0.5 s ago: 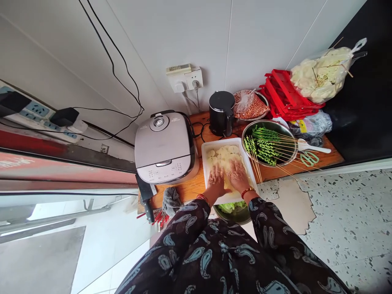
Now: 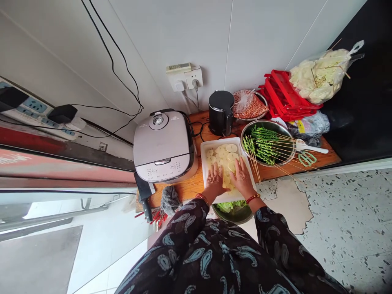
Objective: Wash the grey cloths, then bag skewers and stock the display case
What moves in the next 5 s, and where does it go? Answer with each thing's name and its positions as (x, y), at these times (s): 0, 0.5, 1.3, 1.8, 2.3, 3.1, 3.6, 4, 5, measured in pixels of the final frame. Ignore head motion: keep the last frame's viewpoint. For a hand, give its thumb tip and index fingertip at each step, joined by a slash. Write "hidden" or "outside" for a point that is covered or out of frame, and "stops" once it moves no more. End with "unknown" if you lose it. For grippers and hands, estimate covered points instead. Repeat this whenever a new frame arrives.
left hand: (229, 192)/(221, 167) (229, 187)/(221, 165) (234, 186)/(237, 174) (231, 187)/(233, 173) (231, 189)/(232, 174) (215, 181)/(216, 171) (209, 181)/(211, 171) (209, 180)/(210, 171) (226, 191)/(219, 172)
right hand: (232, 172)/(235, 159) (233, 172)/(236, 161) (251, 172)/(248, 165) (247, 176)/(244, 170) (242, 173)/(242, 164) (237, 162)/(236, 158) (228, 166)/(232, 165) (223, 171)/(225, 169) (219, 171)/(215, 162)

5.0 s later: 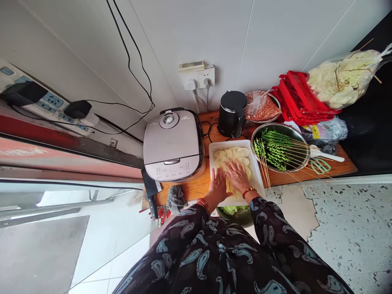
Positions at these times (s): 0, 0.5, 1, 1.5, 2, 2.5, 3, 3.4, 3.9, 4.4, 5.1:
left hand: (233, 194)/(227, 173) (231, 194)/(225, 173) (236, 194)/(229, 170) (237, 194)/(228, 169) (226, 190)/(223, 174) (220, 190)/(220, 176) (236, 196)/(225, 172) (236, 195)/(226, 172) (238, 192)/(227, 170) stops
right hand: (228, 172)/(224, 163) (228, 172)/(226, 162) (232, 168)/(234, 156) (241, 166)/(239, 160) (238, 182)/(237, 183) (226, 183)/(224, 183) (229, 177)/(234, 162) (230, 176)/(233, 162) (232, 174)/(235, 160) (229, 170)/(230, 159) (237, 185)/(236, 168)

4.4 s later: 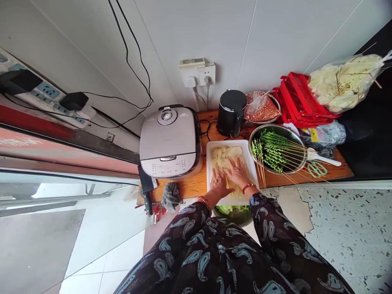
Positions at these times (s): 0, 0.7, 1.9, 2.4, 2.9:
left hand: (235, 191)/(223, 169) (233, 190)/(222, 168) (227, 178)/(227, 182) (225, 204)/(224, 186) (221, 202)/(220, 196)
right hand: (225, 169)/(227, 158) (232, 184)/(232, 167) (252, 176)/(248, 181) (235, 196)/(233, 182) (245, 194)/(243, 189)

